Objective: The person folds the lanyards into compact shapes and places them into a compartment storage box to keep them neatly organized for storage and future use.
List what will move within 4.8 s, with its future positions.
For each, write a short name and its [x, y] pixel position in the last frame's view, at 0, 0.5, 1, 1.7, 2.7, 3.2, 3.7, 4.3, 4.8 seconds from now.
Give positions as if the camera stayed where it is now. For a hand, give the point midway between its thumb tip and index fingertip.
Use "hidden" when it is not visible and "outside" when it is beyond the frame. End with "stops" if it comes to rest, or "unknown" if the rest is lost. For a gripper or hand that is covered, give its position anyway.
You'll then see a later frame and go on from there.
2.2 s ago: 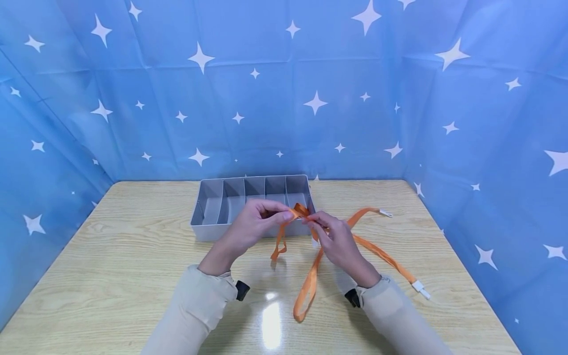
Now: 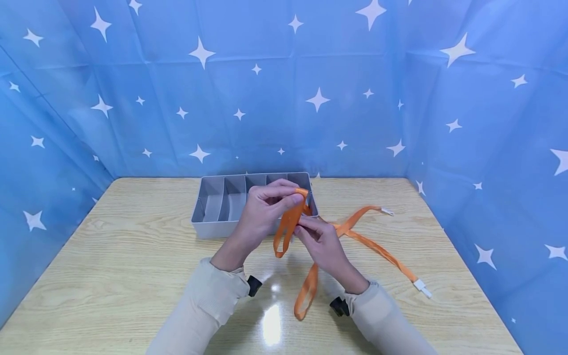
left hand: [311, 196] [310, 192] [308, 188] stops
right hand: [298, 224] [291, 229] [289, 229] [286, 230] [282, 230] [281, 228] [281, 230] stops

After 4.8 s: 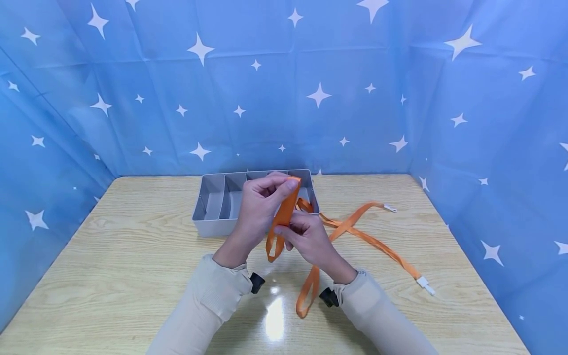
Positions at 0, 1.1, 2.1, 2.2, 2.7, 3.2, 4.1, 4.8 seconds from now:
orange lanyard with white clip: [284, 215] [285, 213] [291, 213] [292, 213] [295, 213] [300, 207] [304, 202] [306, 201]
left hand: [304, 184] [289, 174] [287, 187] [289, 188] [291, 192] [299, 202] [314, 219] [314, 217]
right hand: [283, 231] [286, 233] [294, 225] [295, 222] [300, 211] [307, 200] [310, 194] [313, 192]

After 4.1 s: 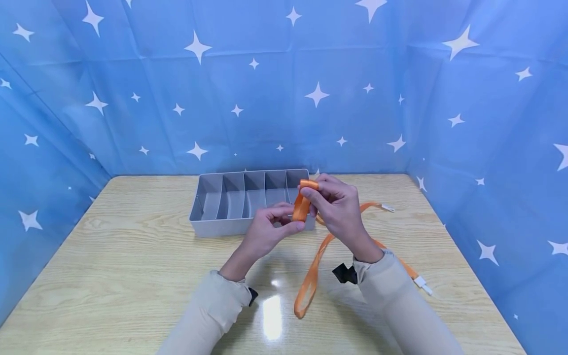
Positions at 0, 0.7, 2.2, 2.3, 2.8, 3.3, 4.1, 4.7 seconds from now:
left hand: [312, 219] [312, 217] [301, 210] [301, 210] [300, 205] [300, 203] [299, 201] [304, 203]
right hand: [309, 194] [312, 192] [312, 191] [310, 194] [302, 205] [299, 214] stops

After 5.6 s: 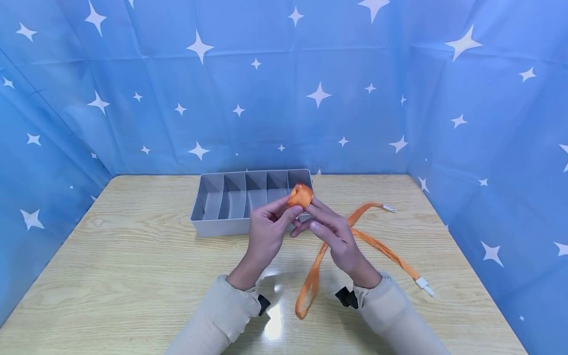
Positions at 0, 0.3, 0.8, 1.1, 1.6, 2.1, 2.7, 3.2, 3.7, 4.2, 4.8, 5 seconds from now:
orange lanyard with white clip: [301, 196] [300, 195] [291, 190] [284, 188] [282, 188] [282, 195] [285, 197] [285, 204] [284, 202] [278, 203] stops
left hand: [306, 202] [306, 201] [297, 195] [291, 191] [290, 192] [290, 201] [291, 201] [289, 206] [294, 203] [301, 205] [322, 217] [328, 224]
right hand: [313, 213] [314, 213] [324, 203] [325, 190] [317, 196] [315, 198] [316, 198] [316, 199] [316, 199] [329, 195] [341, 204] [343, 209]

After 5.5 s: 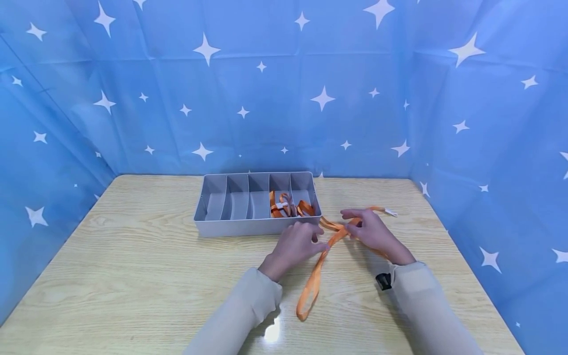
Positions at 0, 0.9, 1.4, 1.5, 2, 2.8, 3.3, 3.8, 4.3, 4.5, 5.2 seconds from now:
orange lanyard with white clip: [323, 256] [325, 255] [329, 249] [330, 248] [329, 246] [324, 233] [325, 218] [322, 205] stops
left hand: [334, 241] [339, 245] [338, 246] [337, 246] [337, 243] [331, 236] [332, 224] [328, 207] [325, 192] [322, 188] [322, 190]
right hand: [350, 219] [357, 223] [355, 227] [356, 227] [355, 230] [352, 224] [346, 219] [344, 216] [339, 219] [337, 220] [329, 223]

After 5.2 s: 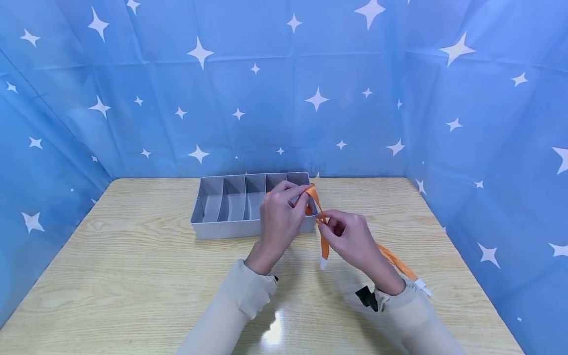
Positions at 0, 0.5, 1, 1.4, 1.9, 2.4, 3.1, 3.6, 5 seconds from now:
orange lanyard with white clip: [316, 200] [311, 205] [312, 209] [309, 212] [305, 216] stops
left hand: [316, 190] [315, 187] [314, 185] [313, 181] [315, 179] [317, 179] [319, 179] [316, 177] [306, 182]
right hand: [324, 222] [319, 229] [317, 232] [315, 234] [309, 234] [311, 217] [302, 225] [303, 232] [312, 235]

